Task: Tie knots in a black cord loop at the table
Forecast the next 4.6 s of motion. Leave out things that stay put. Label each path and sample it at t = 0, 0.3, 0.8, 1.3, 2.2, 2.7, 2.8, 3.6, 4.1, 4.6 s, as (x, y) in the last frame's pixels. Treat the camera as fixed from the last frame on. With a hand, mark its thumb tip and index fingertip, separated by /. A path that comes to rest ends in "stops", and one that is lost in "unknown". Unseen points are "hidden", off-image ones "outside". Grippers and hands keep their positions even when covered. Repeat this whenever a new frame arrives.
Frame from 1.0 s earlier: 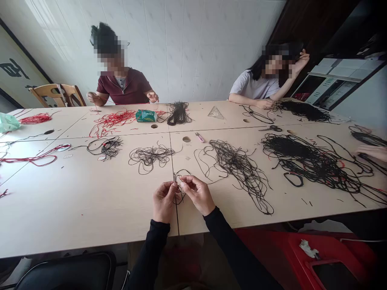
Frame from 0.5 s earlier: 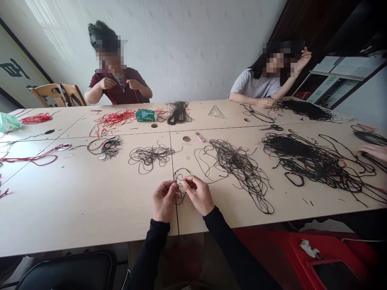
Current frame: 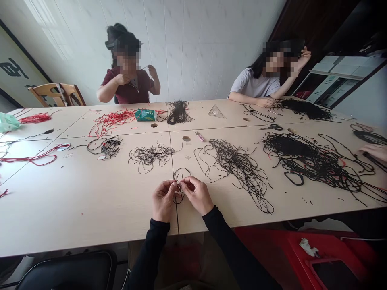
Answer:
black cord loop: (181, 184) (181, 184) (181, 184) (181, 183) (177, 180) (178, 156) stops
left hand: (178, 183)/(176, 183) (178, 183)/(176, 181) (179, 184)/(173, 180) (179, 184)/(174, 184) (164, 178)/(161, 181) (168, 147)/(167, 151) (171, 146)/(175, 151) (177, 152)/(178, 156) stops
right hand: (181, 183)/(180, 185) (182, 183)/(180, 185) (182, 182)/(178, 184) (182, 183)/(178, 184) (182, 181)/(180, 185) (180, 149)/(180, 154) (183, 147)/(182, 152) (180, 153)/(180, 157) stops

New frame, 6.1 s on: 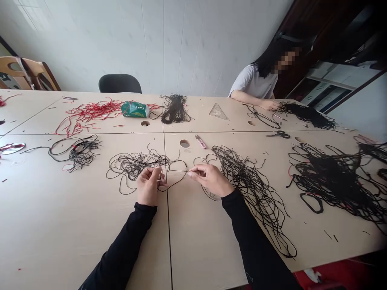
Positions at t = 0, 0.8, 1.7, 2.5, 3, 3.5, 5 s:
black cord loop: (173, 174) (181, 181) (175, 185) (165, 185) (164, 186) (167, 190) (170, 180)
thin black cord strand: hidden hidden hidden (143, 150) (141, 156) (128, 184) (162, 157)
left hand: (164, 166)/(158, 174) (184, 176)/(177, 183) (181, 178)/(172, 184) (164, 169)/(162, 179) (167, 171)/(164, 178) (170, 174)/(166, 180) (170, 169)/(171, 177)
right hand: (188, 174)/(188, 177) (198, 160)/(196, 151) (167, 163)/(168, 166) (143, 153)/(143, 154) (142, 156)/(144, 158) (133, 188)/(135, 188) (173, 170)/(173, 172)

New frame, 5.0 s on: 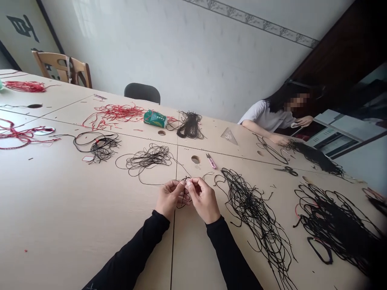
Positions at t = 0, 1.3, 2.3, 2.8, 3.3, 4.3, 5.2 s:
left hand: (187, 181)/(184, 188) (186, 180)/(185, 189) (190, 182)/(186, 190) (193, 185)/(189, 194) (194, 191)/(190, 202) (189, 183)/(186, 188) (192, 186)/(189, 193)
right hand: (189, 183)/(187, 185) (191, 184)/(191, 185) (191, 182)/(187, 187) (195, 179)/(194, 185) (188, 186)/(186, 187) (191, 183)/(188, 185) (194, 181)/(190, 181)

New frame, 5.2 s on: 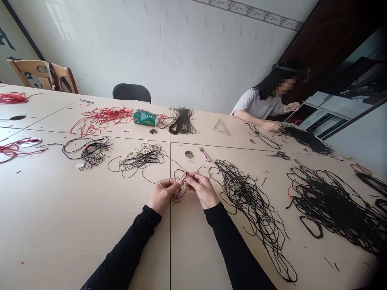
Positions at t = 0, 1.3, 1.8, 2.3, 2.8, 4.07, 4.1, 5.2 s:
left hand: (184, 181)/(181, 188) (173, 174)/(172, 179) (174, 175)/(175, 176) (166, 170)/(163, 173) (176, 175)/(178, 179) (182, 180)/(179, 180) (182, 180)/(179, 180) (178, 176)/(174, 180)
right hand: (185, 177)/(182, 177) (180, 182)/(179, 182) (179, 180)/(178, 182) (180, 180)/(177, 178) (183, 176)/(182, 182) (182, 177)/(181, 182) stops

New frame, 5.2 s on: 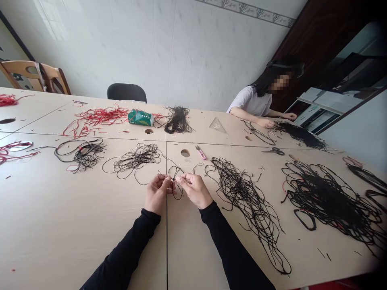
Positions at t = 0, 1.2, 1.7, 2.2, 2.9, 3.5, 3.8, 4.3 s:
left hand: (173, 175)/(169, 180) (175, 176)/(173, 180) (179, 180)/(177, 184) (172, 175)/(173, 179) (173, 175)/(170, 182) (181, 182)/(178, 192) (178, 178)/(176, 186) (178, 177)/(175, 185)
right hand: (176, 177)/(175, 183) (177, 176)/(175, 182) (179, 175)/(178, 182) (178, 175)/(178, 181) (182, 173)/(183, 181) (173, 180)/(174, 182) (181, 174)/(181, 177) (186, 170)/(187, 173)

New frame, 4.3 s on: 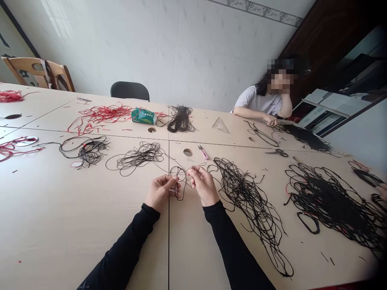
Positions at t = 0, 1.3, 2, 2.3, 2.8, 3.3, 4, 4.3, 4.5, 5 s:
right hand: (189, 169)/(190, 173) (183, 173)/(185, 175) (181, 179)/(182, 177) (183, 175)/(180, 173) (182, 174)/(181, 177) (182, 179)/(179, 179) stops

